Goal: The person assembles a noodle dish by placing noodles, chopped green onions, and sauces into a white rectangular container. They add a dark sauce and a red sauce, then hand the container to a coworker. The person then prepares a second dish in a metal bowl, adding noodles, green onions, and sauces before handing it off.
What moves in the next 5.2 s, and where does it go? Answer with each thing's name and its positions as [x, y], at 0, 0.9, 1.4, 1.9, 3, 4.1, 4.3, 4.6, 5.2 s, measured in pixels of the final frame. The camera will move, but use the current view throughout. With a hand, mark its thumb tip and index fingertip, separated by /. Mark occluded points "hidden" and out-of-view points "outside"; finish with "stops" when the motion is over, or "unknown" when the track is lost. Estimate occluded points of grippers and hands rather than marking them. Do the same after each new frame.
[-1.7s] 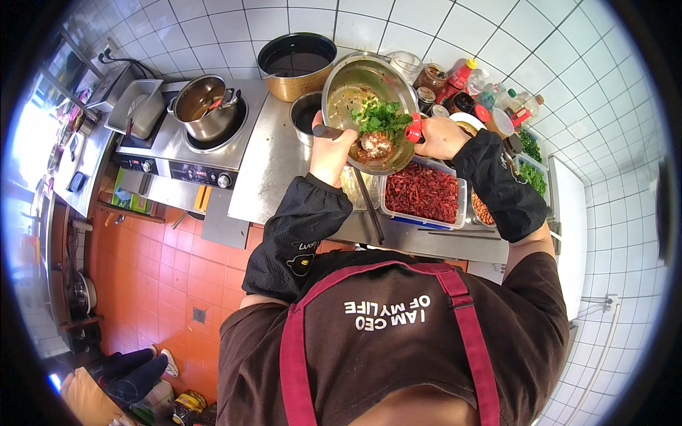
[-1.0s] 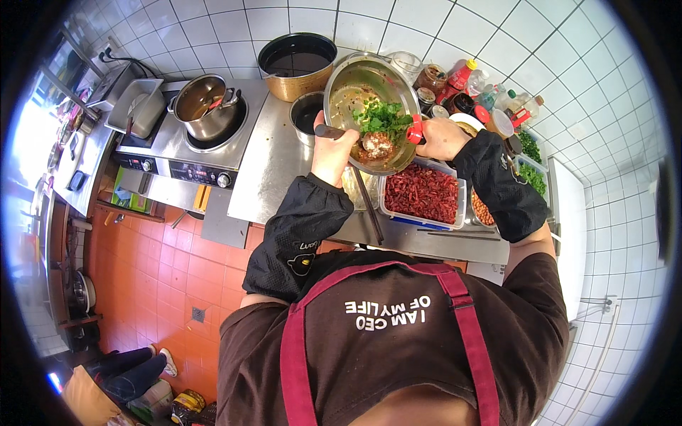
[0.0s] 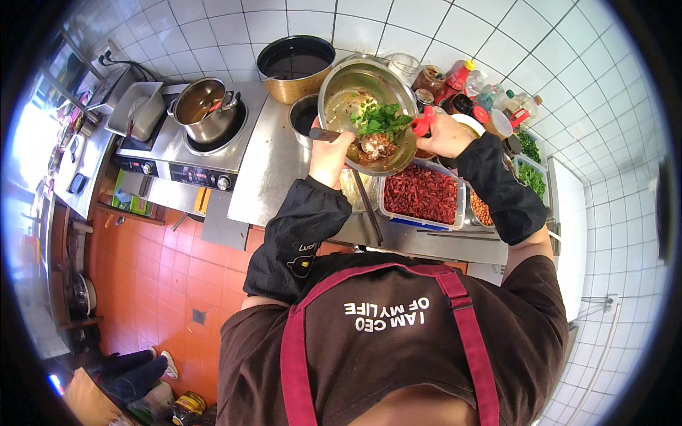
large metal mixing bowl: [369, 116] [286, 151] [332, 134] [369, 137] [295, 152] [314, 132] [320, 131] stops
dark-handled metal spoon: [338, 137] [261, 194] [299, 170] [334, 165] [260, 194] [277, 167] [287, 162] stops
sauce bottle with red flip cap: [428, 128] [468, 76] [465, 97] stops
spice shaker jar with metal lid: [423, 98] [423, 98] [423, 98] [423, 98] [423, 98] [440, 72] [378, 99] [361, 105] [364, 108]
left hand: [352, 136]/[338, 115] [266, 185]/[261, 179] [310, 162]/[304, 155] [347, 161]/[335, 145] [269, 189]/[268, 181] [292, 162]/[287, 149] [301, 156]/[297, 145] [300, 154]/[298, 144] [301, 150]/[303, 143]
right hand: [419, 140]/[426, 134] [452, 59]/[458, 64] [473, 88]/[472, 87] [421, 137]/[408, 123] [420, 123]/[423, 123] [430, 84]/[445, 58] [382, 117]/[362, 104] [366, 121]/[345, 112] [372, 119]/[346, 107]

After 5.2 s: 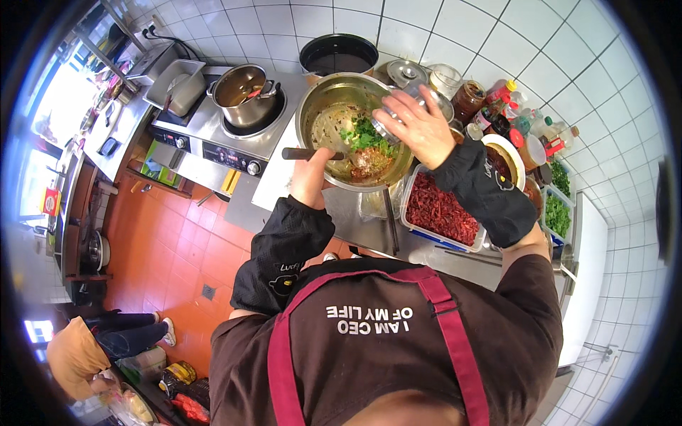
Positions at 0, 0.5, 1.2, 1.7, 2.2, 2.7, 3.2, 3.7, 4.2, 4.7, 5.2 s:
large metal mixing bowl: [355, 132] [356, 135] [274, 170] [224, 171] [190, 165] [192, 149] [195, 148] [171, 152] [133, 238] [124, 310] [126, 341]
dark-handled metal spoon: [314, 154] [313, 158] [244, 209] [205, 207] [173, 191] [175, 173] [177, 172] [161, 181] [139, 270] [140, 340] [142, 369]
spice shaker jar with metal lid: [396, 115] [443, 98] [467, 114] hidden hidden hidden hidden hidden hidden hidden hidden
metal ladle with red handle: [253, 94] [253, 94] [253, 94] [253, 94] [255, 98] [242, 81] [235, 96] [209, 89] hidden hidden hidden
left hand: [330, 149]/[333, 142] [327, 152]/[330, 146] [252, 202]/[251, 195] [208, 196]/[212, 192] [176, 184]/[178, 180] [178, 166]/[182, 165] [180, 165]/[185, 163] [161, 173]/[168, 172] [133, 259]/[146, 255] [132, 333]/[139, 324] [135, 363]/[139, 357]
right hand: [404, 127]/[379, 112] [434, 114]/[451, 85] [457, 120]/[471, 108] [332, 79]/[333, 77] [264, 103]/[272, 100] [266, 80]/[269, 80] [260, 102]/[266, 102] [245, 90]/[243, 86] [200, 161]/[186, 165] [177, 252]/[165, 253] [173, 284]/[166, 280]

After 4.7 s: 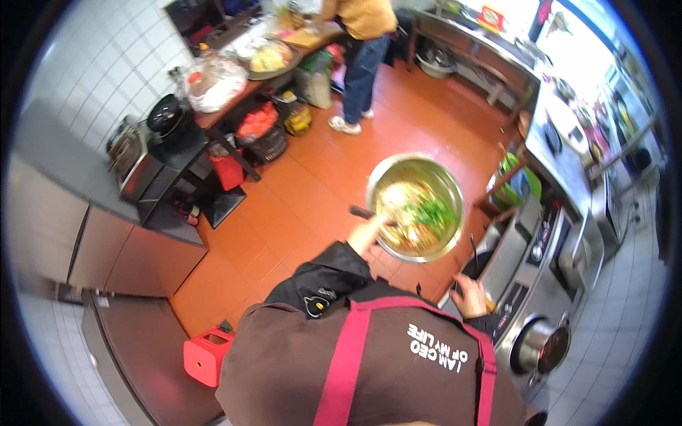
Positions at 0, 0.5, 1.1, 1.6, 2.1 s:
large metal mixing bowl: [416, 208] [371, 176] [401, 185] [435, 196] [378, 158]
dark-handled metal spoon: [375, 218] [330, 188] [362, 167] [392, 175] [339, 159]
left hand: [387, 216]/[394, 220] [340, 185]/[346, 183] [371, 172]/[378, 178] [399, 179]/[407, 184] [346, 158]/[357, 164]
right hand: [452, 295]/[456, 278] [427, 288]/[432, 273] [379, 308]/[394, 301] [401, 320]/[416, 313] [405, 277]/[416, 266]

